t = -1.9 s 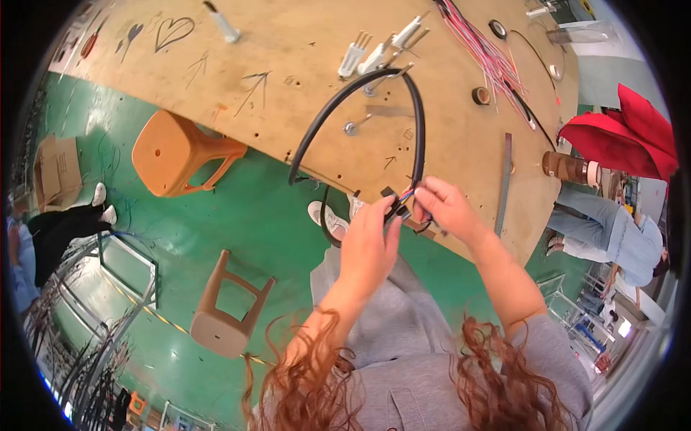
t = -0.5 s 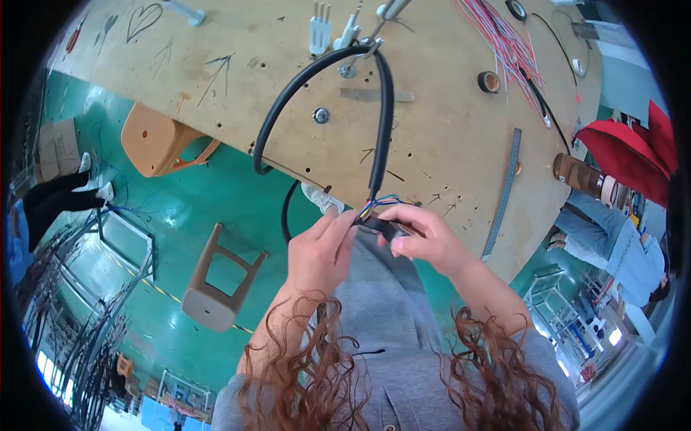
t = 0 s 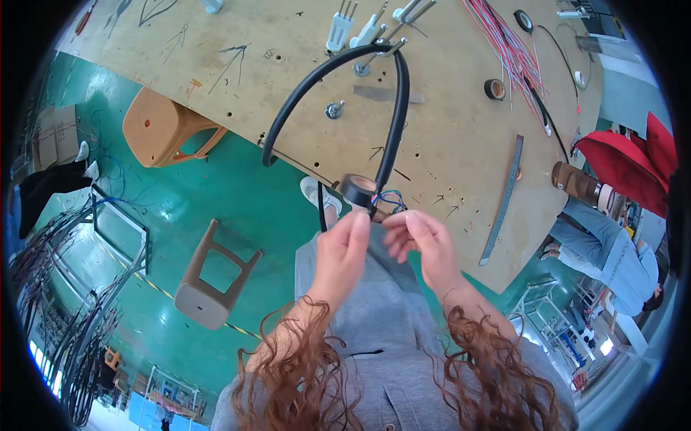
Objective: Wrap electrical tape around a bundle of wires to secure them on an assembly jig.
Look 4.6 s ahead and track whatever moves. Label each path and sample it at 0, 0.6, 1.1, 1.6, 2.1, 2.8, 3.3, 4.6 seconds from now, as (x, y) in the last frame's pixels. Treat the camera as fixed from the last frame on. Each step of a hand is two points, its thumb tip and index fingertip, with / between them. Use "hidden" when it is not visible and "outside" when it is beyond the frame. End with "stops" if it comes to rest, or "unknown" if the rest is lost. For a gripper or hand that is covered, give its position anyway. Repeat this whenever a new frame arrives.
black electrical tape roll: (360, 191) (354, 195) (389, 187) (355, 195) (375, 193) (371, 199) (372, 195) (380, 193)
left hand: (362, 215)/(373, 219) (357, 212)/(367, 249) (377, 219)/(388, 215) (391, 232)/(386, 235) (394, 245)/(387, 249) (393, 255)/(386, 260) (398, 251)/(397, 254) (366, 230)/(359, 223)
right hand: (408, 218)/(383, 217) (388, 231)/(392, 210) (392, 266)/(381, 277) (407, 260)/(408, 255) (397, 285)/(401, 288) (407, 278)/(415, 261) (404, 278)/(390, 295) (449, 256)/(455, 273)

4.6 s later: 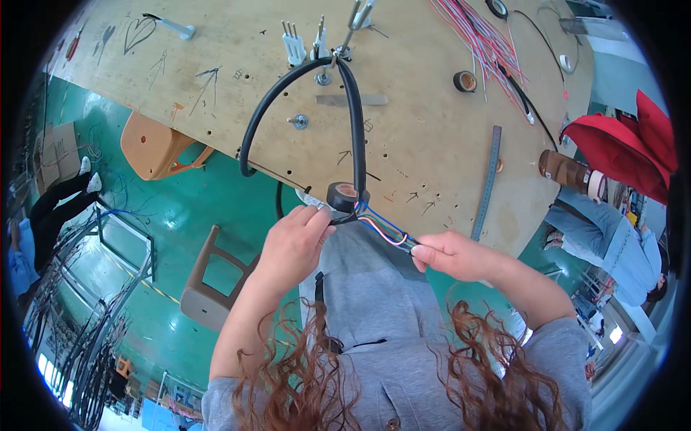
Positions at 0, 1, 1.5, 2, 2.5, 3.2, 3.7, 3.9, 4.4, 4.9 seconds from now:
black-sleeved wire harness: (358, 151) (364, 149) (356, 150) (358, 146) (356, 145) (353, 147) (340, 148) (345, 143) (345, 140) (350, 131)
black electrical tape roll: (345, 196) (378, 226) (360, 234) (366, 209) (352, 236) (332, 236) (317, 194) (327, 197) (324, 202) (323, 194)
long steel ruler: (489, 183) (489, 183) (489, 183) (489, 183) (489, 183) (489, 183) (489, 183) (485, 189) (408, 246) (366, 265)
left hand: (334, 232)/(327, 225) (354, 229)/(354, 204) (342, 226)/(341, 207) (340, 221)/(338, 206) (330, 226)/(331, 211) (350, 240)/(342, 222) (332, 203)/(347, 227) (349, 209)/(362, 230) (356, 233)/(371, 245) (349, 232)/(362, 236)
right hand: (415, 253)/(425, 269) (394, 248)/(396, 215) (391, 231)/(394, 211) (380, 234)/(372, 216) (355, 222)/(328, 217) (360, 209)/(345, 214) (469, 208)/(476, 206) (473, 215)/(485, 210) (410, 278)/(404, 269) (360, 285)/(349, 287)

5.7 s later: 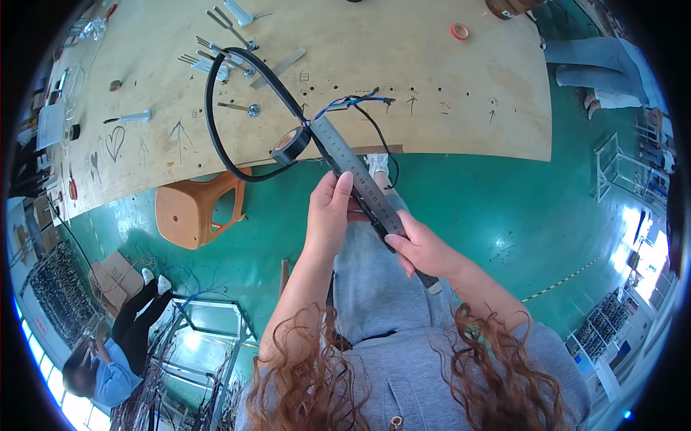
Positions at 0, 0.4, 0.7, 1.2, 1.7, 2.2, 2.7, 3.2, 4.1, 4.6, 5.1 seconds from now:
black-sleeved wire harness: (281, 91) (280, 91) (275, 91) (276, 92) (277, 95) (274, 96) (272, 99) (293, 95) (300, 90) (300, 79) (311, 79)
black electrical tape roll: (290, 144) (291, 145) (289, 148) (289, 150) (287, 153) (283, 156) (276, 157) (307, 145) (299, 140) (325, 119) (305, 141)
long steel ruler: (369, 196) (372, 197) (372, 197) (371, 194) (410, 156) (451, 70) (445, 65) stops
left hand: (346, 173)/(359, 180) (348, 174)/(360, 179) (349, 174)/(359, 180) (313, 144)/(335, 146) (309, 143)/(327, 145) (298, 150)/(328, 154) (282, 157)/(309, 176) (301, 151)/(321, 150) (298, 149)/(334, 148) (308, 153)/(330, 170) (327, 166)/(320, 170)
right hand: (388, 238)/(385, 229) (389, 237)/(389, 233) (388, 234)/(388, 228) (388, 232)/(389, 225) (438, 207)/(440, 194) (475, 102)/(479, 90) (345, 157)/(345, 149) (350, 157)/(354, 149) (323, 133)/(310, 122) (322, 119)/(321, 136) (313, 148)/(316, 148)

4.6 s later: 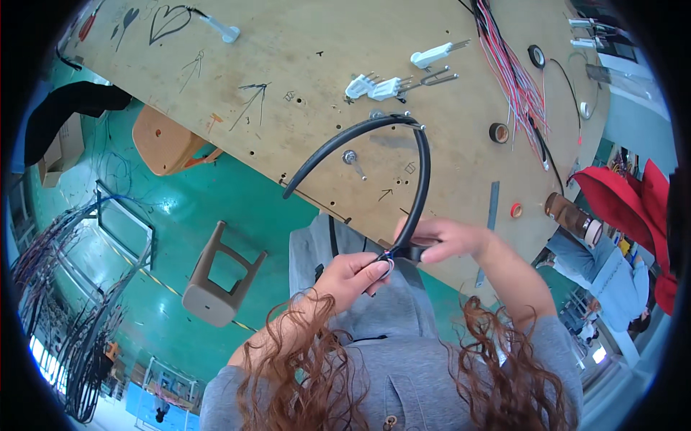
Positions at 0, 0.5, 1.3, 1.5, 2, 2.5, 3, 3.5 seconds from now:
black-sleeved wire harness: (422, 190) (424, 190) (417, 197) (414, 191) (411, 190) (405, 194) (391, 190) (383, 186)
black electrical tape roll: (419, 253) (378, 231) (415, 273) (374, 284) (354, 232) (373, 228) hidden hidden
left hand: (386, 264)/(388, 281) (383, 269)/(375, 266) (382, 270)/(373, 278) (370, 266)/(363, 262) (367, 251)/(371, 259) (374, 236)/(358, 256) (348, 245)/(356, 224) (349, 240)/(355, 225)
right hand: (423, 264)/(399, 250) (403, 279)/(392, 261) (409, 291)/(397, 262) (401, 298)/(388, 263) (384, 268)/(383, 254) (387, 258)/(383, 264) (409, 259)/(391, 266) (403, 294)/(410, 297)

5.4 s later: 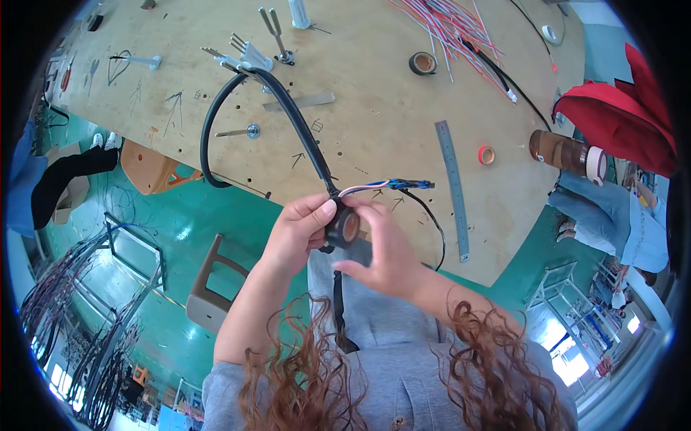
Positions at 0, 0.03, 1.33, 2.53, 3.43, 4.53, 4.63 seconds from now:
black electrical tape roll: (343, 226) (343, 225) (333, 171) (333, 181) (343, 201) (354, 185) (351, 191)
left hand: (328, 201)/(348, 205) (327, 201)/(347, 204) (325, 215)/(324, 219) (318, 204)/(322, 226) (317, 222)/(315, 214) (315, 218)/(305, 200) (317, 224)/(311, 208)
right hand: (338, 256)/(355, 214) (335, 252)/(353, 207) (335, 202)/(345, 172) (333, 208)/(338, 156) (370, 215)/(327, 219) (367, 233)/(353, 250) (366, 233)/(354, 253)

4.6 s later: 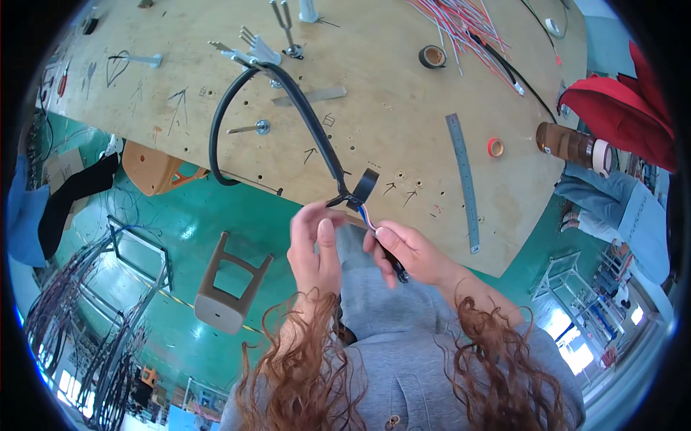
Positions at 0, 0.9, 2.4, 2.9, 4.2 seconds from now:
black electrical tape roll: (365, 187) (365, 237) (381, 199) (358, 256) (388, 203)
left hand: (331, 222)/(324, 206) (383, 242)/(374, 213) (381, 210)/(389, 191) (374, 258)/(368, 236) (345, 210)/(356, 201)
right hand: (382, 230)/(370, 250) (395, 221)/(393, 214) (392, 234)/(382, 247) (381, 232)/(383, 228) (391, 233)/(381, 244)

